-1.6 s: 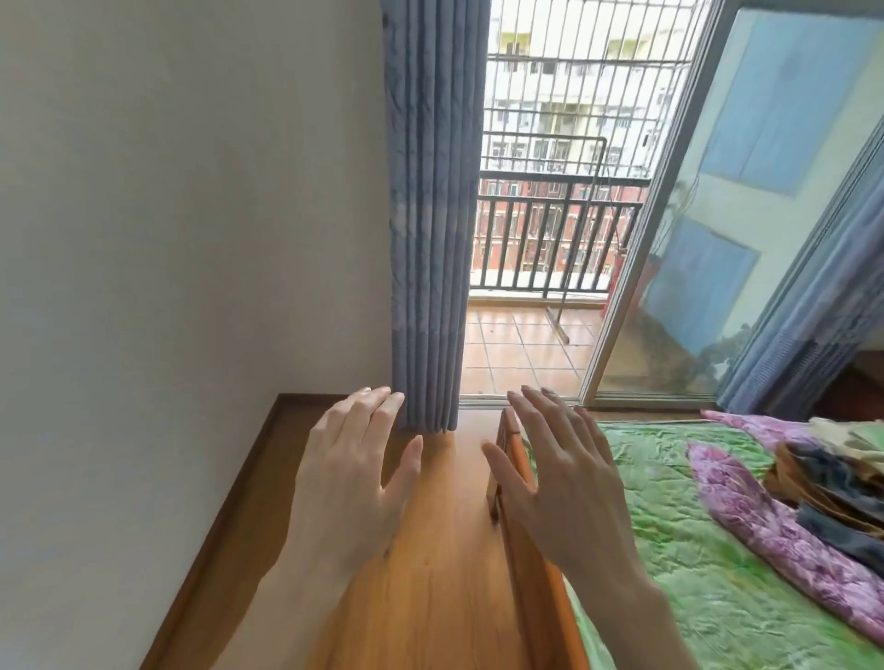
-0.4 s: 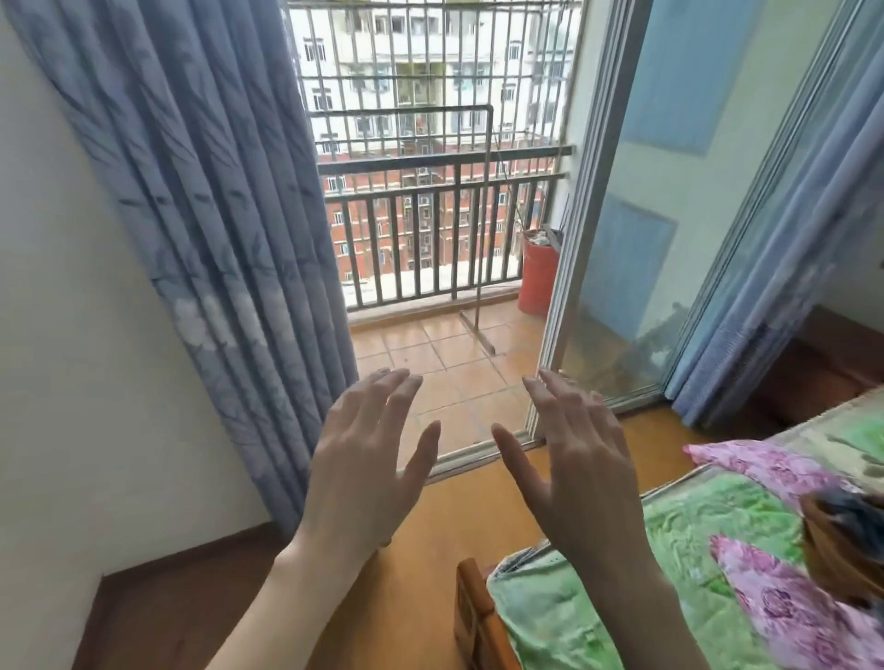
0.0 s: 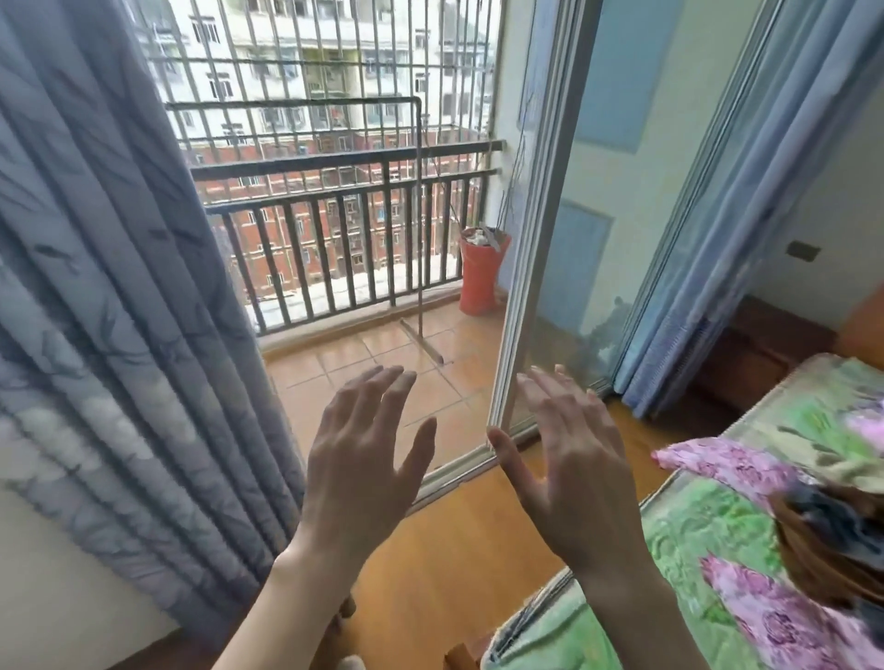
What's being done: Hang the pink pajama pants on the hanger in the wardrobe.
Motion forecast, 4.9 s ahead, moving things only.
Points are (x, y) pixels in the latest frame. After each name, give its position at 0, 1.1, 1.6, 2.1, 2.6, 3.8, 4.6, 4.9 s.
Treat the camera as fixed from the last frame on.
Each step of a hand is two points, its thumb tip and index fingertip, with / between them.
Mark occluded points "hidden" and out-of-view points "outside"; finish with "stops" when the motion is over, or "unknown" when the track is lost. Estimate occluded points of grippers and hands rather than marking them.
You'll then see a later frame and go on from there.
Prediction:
left hand: (425, 416)/(405, 375) (516, 280)/(521, 263) (641, 276)/(647, 265) (743, 300)/(755, 291) (842, 307)/(858, 303) (877, 480)/outside (836, 494)/(838, 485) (863, 471)/(856, 468)
right hand: (494, 429)/(522, 380) (554, 293)/(591, 287) (679, 303)/(716, 302) (783, 323)/(825, 333) (879, 327)/outside (882, 486)/outside (849, 528)/(849, 529) (872, 477)/(875, 467)

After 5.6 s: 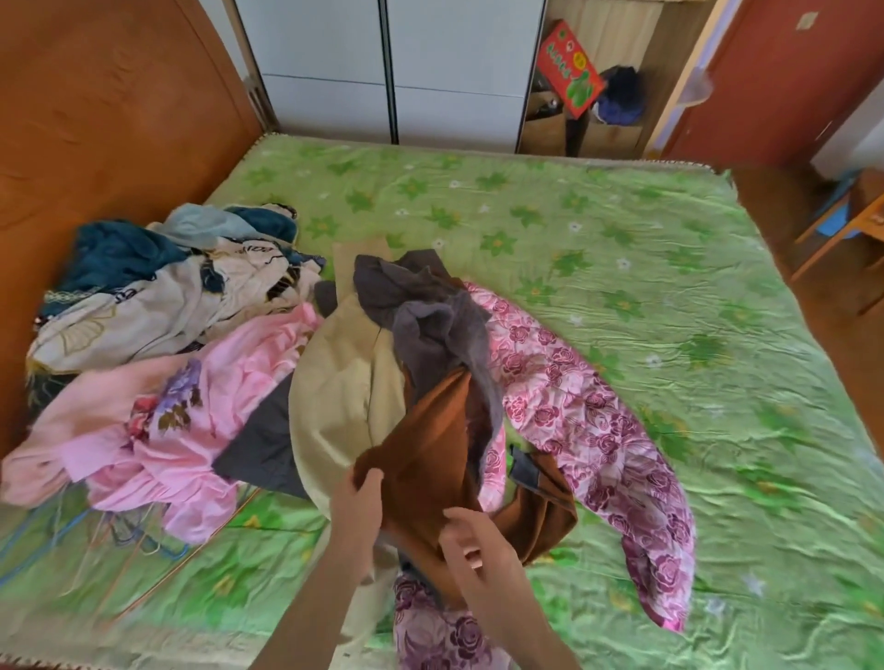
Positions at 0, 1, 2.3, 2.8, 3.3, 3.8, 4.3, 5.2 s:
left hand: (377, 473)/(383, 467) (257, 357)/(260, 353) (200, 292)/(194, 281) (351, 320)/(339, 310) (418, 311)/(413, 302) (429, 338)/(421, 321) (440, 343)/(431, 339) (456, 306)/(436, 271)
right hand: (446, 540)/(444, 516) (411, 356)/(448, 354) (230, 292)/(235, 261) (419, 330)/(424, 320) (454, 299)/(463, 281) (444, 329)/(434, 312) (486, 320)/(500, 313) (635, 322)/(655, 287)

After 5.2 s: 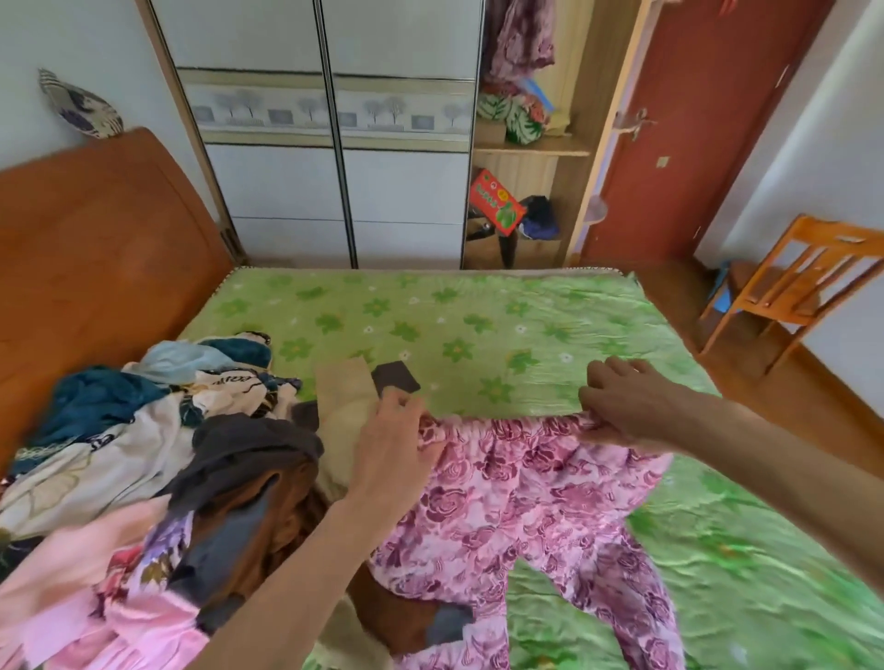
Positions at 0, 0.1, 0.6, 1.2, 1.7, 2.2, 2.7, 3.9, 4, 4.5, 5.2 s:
left hand: (444, 437)/(425, 410) (468, 448)/(448, 414) (825, 490)/(759, 392) unknown
right hand: (576, 435)/(586, 405) (608, 455)/(621, 423) outside unknown

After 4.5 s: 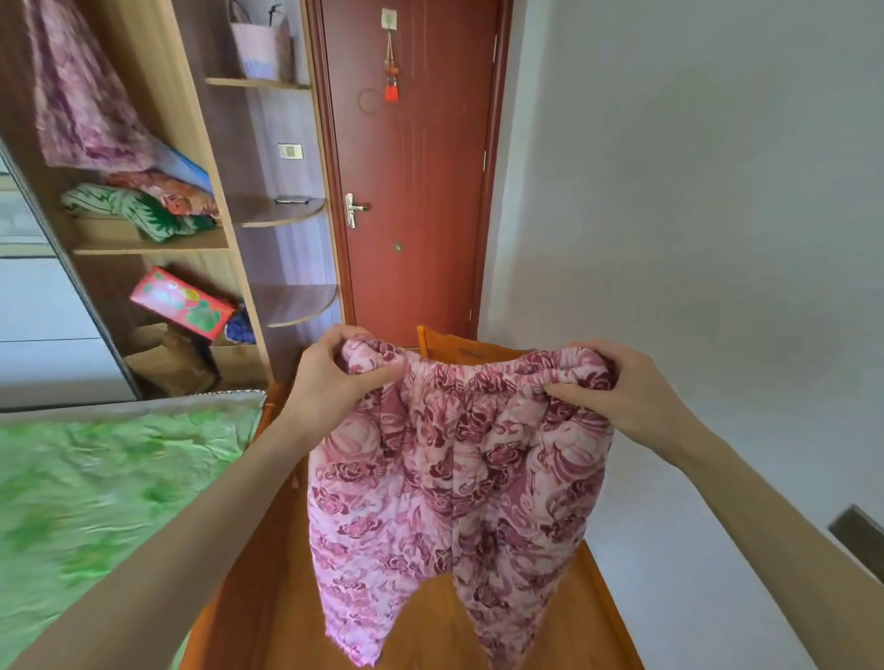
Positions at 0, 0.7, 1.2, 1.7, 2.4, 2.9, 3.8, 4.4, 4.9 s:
left hand: (403, 371)/(375, 344) (332, 249)/(312, 240) (280, 204)/(264, 206) (255, 178)/(239, 180) (192, 154)/(179, 160) (114, 139)/(97, 145) (48, 96)/(38, 99) (42, 55)/(43, 60) (82, 42)/(75, 41)
right hand: (549, 392)/(554, 359) (415, 229)/(419, 215) (348, 183)/(350, 179) (308, 170)/(310, 166) (234, 152)/(232, 150) (160, 138)/(158, 136) (117, 91)/(119, 93) (113, 54)/(118, 57) (141, 41)/(154, 42)

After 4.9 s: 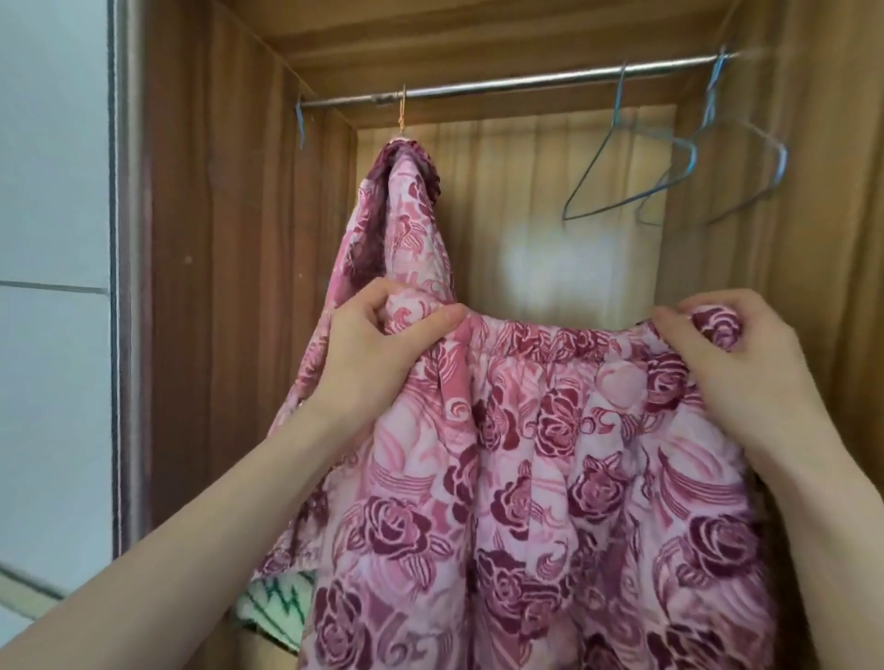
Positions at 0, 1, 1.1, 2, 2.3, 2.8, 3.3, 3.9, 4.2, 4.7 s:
blue wire hanger: (626, 173) (592, 173) (587, 166) (489, 287) (520, 259) (539, 237) (484, 323) (539, 394) (557, 415) (526, 427)
left hand: (454, 313)/(428, 309) (469, 289)/(454, 296) (462, 287)/(447, 299) (440, 314)/(432, 311) (428, 318)/(424, 314) (429, 346)/(430, 332) (418, 337)/(422, 326) (400, 327)/(404, 322) (394, 325)/(402, 321) (464, 417)/(455, 421)
right hand: (651, 309)/(675, 309) (641, 148)/(652, 141) (640, 137)/(652, 136) (506, 244)/(522, 284) (568, 197)/(569, 229) (618, 153)/(600, 184) (522, 272)/(518, 295) (541, 376)/(569, 405) (527, 395)/(568, 424) (484, 384)/(488, 421)

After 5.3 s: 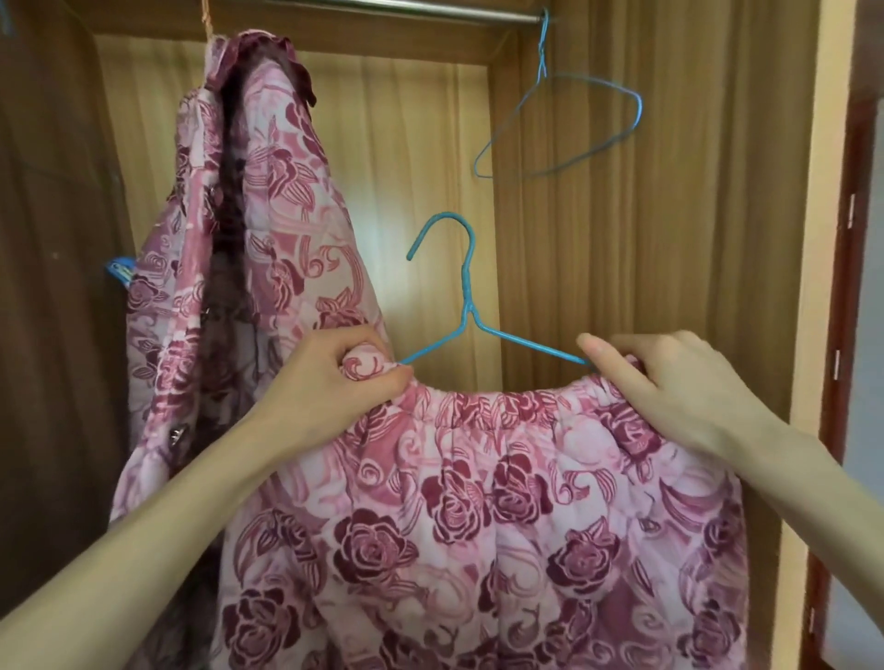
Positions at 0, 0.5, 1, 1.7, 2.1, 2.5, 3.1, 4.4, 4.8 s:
blue wire hanger: (470, 338) (556, 319) (835, 304) (636, 177) (571, 112) (512, 41) (474, 23) (429, 86) hidden
left hand: (413, 372)/(387, 381) (481, 359)/(462, 371) (667, 352)/(638, 380) (548, 233)/(540, 263) (520, 155)/(490, 173) (505, 108)/(478, 104) (490, 67)/(481, 83) (514, 320)/(502, 293) (639, 515)/(622, 458)
right hand: (588, 343)/(625, 391) (653, 331)/(689, 357) outside (725, 165)/(752, 187) (647, 86)/(684, 87) (585, 4)/outside (535, 13)/(528, 5) (578, 320)/(602, 258) (748, 560)/(802, 478)

